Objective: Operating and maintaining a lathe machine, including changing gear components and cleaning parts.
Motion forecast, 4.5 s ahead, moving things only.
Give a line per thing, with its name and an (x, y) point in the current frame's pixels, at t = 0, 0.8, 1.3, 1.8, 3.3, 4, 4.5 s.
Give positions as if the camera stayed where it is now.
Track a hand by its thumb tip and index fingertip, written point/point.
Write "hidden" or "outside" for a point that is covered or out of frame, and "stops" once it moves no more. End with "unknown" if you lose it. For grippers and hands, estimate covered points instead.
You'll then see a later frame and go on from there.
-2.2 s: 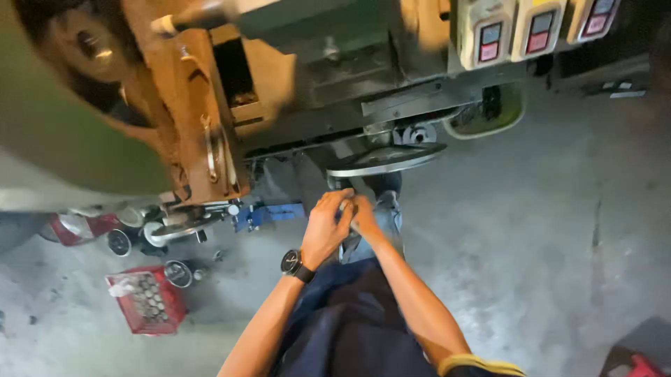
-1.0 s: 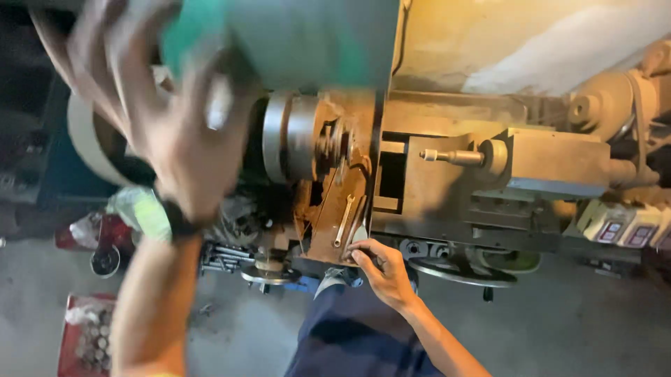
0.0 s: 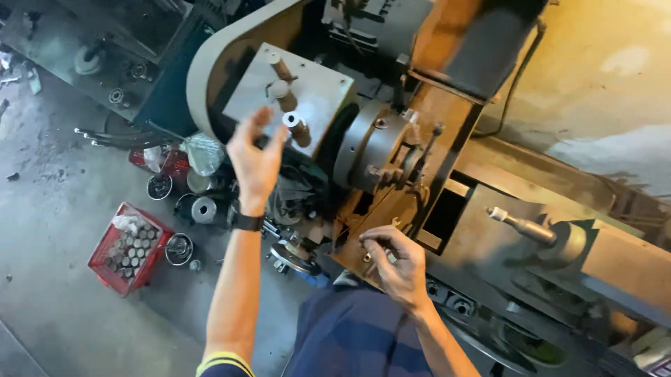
small steel gear with hub: (294, 123) (448, 248) (493, 227) (473, 165) (451, 157) (442, 164) (442, 164)
round lathe chuck with fixture: (372, 147) (372, 147) (372, 147) (386, 135) (382, 134) (370, 132) (370, 132)
left hand: (284, 126)/(268, 109) (398, 254)/(418, 214) (448, 218)/(465, 177) (386, 114)/(394, 103) (388, 116)/(396, 105) (436, 180)/(445, 168) (425, 187)/(442, 176)
right hand: (367, 243)/(366, 237) (413, 256)/(423, 233) (445, 238)/(450, 220) (439, 183)/(446, 171) (433, 175)/(448, 158) (458, 143)/(429, 142) (430, 128)/(399, 141)

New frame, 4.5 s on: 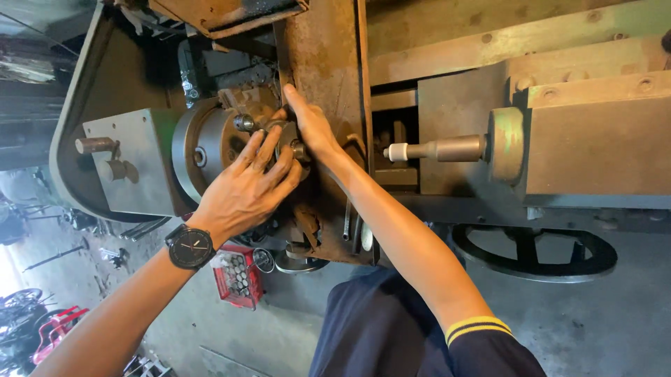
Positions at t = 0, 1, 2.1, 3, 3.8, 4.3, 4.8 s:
round lathe chuck with fixture: (213, 149) (213, 149) (213, 149) (206, 156) (183, 172) (190, 164) (146, 207)
long metal rod tool: hidden hidden hidden (352, 210) (360, 200) (327, 237) (292, 215)
left hand: (280, 190)/(296, 164) (285, 186)/(292, 164) (278, 192)/(288, 174) (184, 154)/(157, 137) (172, 154)/(139, 134) (167, 119)/(151, 97) (322, 104)/(327, 98)
right hand: (291, 88)/(278, 118) (283, 98)/(278, 123) (302, 102)/(297, 109) (351, 241)/(368, 224) (359, 223)/(372, 222) (339, 266)/(334, 259) (295, 230)/(293, 206)

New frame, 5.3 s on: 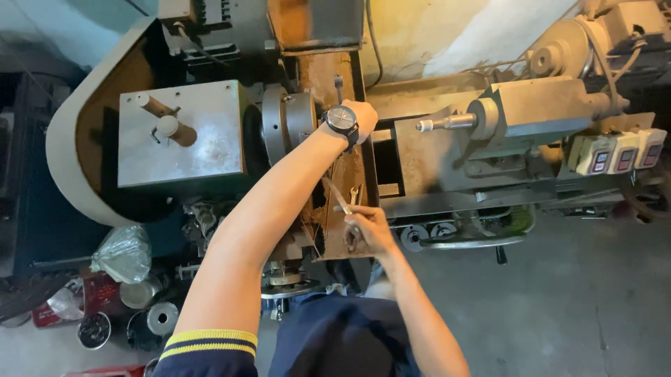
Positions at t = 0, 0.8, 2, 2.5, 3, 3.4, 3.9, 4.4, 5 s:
green curved chuck guard: (318, 21) (318, 21) (318, 21) outside outside (437, 62) (361, 121) (469, 110) (469, 110)
small steel gear with hub: hidden hidden (182, 162) (215, 141) stops
spoked handwheel with crank handle: (470, 240) (470, 240) (470, 240) (470, 240) (470, 240) (470, 240) (470, 240) (426, 253) (467, 257)
long metal rod tool: (344, 204) (340, 210) (363, 224) stops
grinding spindle carriage with motor and switches: (543, 108) (543, 108) (543, 108) (543, 108) (543, 108) (543, 108) (543, 108) (543, 108) (497, 134)
left hand: (354, 130)/(357, 127) (363, 130)/(364, 126) (182, 155)/(148, 134) outside unknown
right hand: (349, 216)/(338, 209) (340, 216)/(329, 209) (369, 255)/(364, 244) (378, 229)/(376, 225) (402, 233)/(399, 227) (411, 252)/(407, 246) (469, 260)/(463, 256) (473, 257)/(473, 256) (459, 258)/(447, 253)

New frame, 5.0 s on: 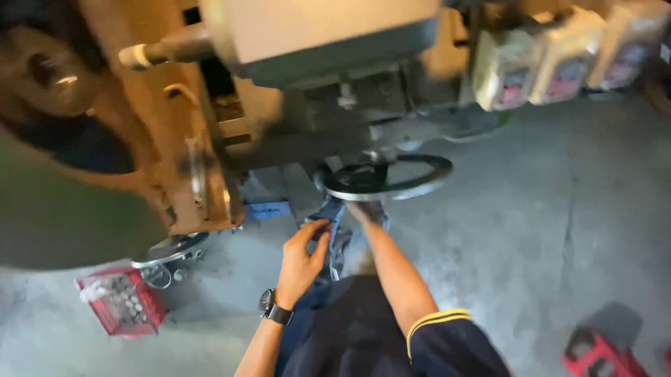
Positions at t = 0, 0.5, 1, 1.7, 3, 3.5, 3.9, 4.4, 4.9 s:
spoked handwheel with crank handle: (386, 176) (373, 180) (361, 174) (332, 199) (335, 170) (335, 178) (337, 179) (337, 167) (334, 173)
grinding spindle carriage with motor and switches: (330, 31) (287, 39) (223, 29) (121, 28) (153, 2) (157, 10) (149, 21) (144, 6) (148, 0)
left hand: (326, 235)/(327, 221) (307, 238)/(306, 226) (316, 247)/(316, 231) (327, 90)/(308, 50) (249, 113)/(194, 57) (250, 117)/(189, 64) (237, 124)/(172, 76) (236, 125)/(168, 67) (259, 106)/(199, 51)
right hand: (372, 182)/(360, 178) (331, 218)/(332, 219) (404, 178)/(410, 181) (366, 84)/(405, 49) (392, 169)/(395, 178) (388, 175)/(386, 185) (319, 206)/(325, 206) (285, 202)/(290, 210) (372, 181)/(377, 181)

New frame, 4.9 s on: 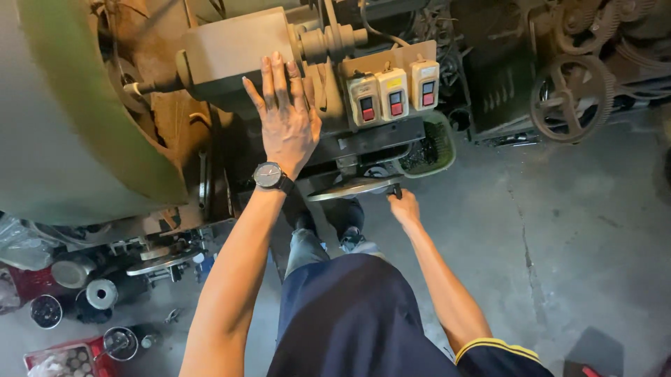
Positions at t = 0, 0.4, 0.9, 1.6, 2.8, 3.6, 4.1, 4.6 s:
spoked handwheel with crank handle: (354, 187) (359, 189) (360, 187) (360, 189) (380, 189) (380, 189) (380, 189) (354, 202)
grinding spindle carriage with motor and switches: (238, 50) (234, 58) (244, 54) (237, 55) (253, 54) (253, 54) (253, 54) (178, 61)
left hand: (312, 108)/(287, 62) (306, 113)/(280, 67) (303, 115)/(278, 67) (308, 117)/(282, 67) (368, 161)/(365, 119) (386, 152)/(386, 114) (380, 161)/(378, 137) (354, 195)/(354, 180)
right hand: (387, 196)/(390, 198) (320, 212)/(323, 221) (344, 210)/(346, 214) (320, 213)/(324, 223) (417, 164)/(422, 147) (415, 148)/(418, 108) (424, 166)/(441, 144) (347, 214)/(348, 204)

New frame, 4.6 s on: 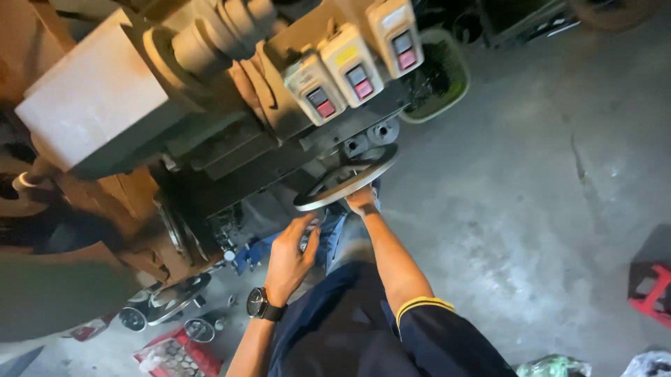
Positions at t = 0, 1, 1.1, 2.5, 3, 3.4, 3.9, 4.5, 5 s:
small steel gear with hub: hidden hidden hidden hidden hidden outside outside (55, 241) (4, 206)
round lathe chuck with fixture: hidden hidden hidden outside outside outside outside outside (24, 239)
grinding spindle carriage with motor and switches: (94, 94) (214, 45) (198, 34) (186, 90) stops
left hand: (318, 234)/(315, 215) (311, 232)/(305, 216) (302, 238)/(295, 221) outside outside outside (23, 358)/outside outside outside
right hand: (341, 195)/(341, 183) (319, 211)/(321, 203) (321, 226)/(317, 214) (136, 300)/(133, 295) (73, 324)/(58, 320) outside (12, 355)/outside (117, 232)/(112, 214) (81, 210)/(72, 191)

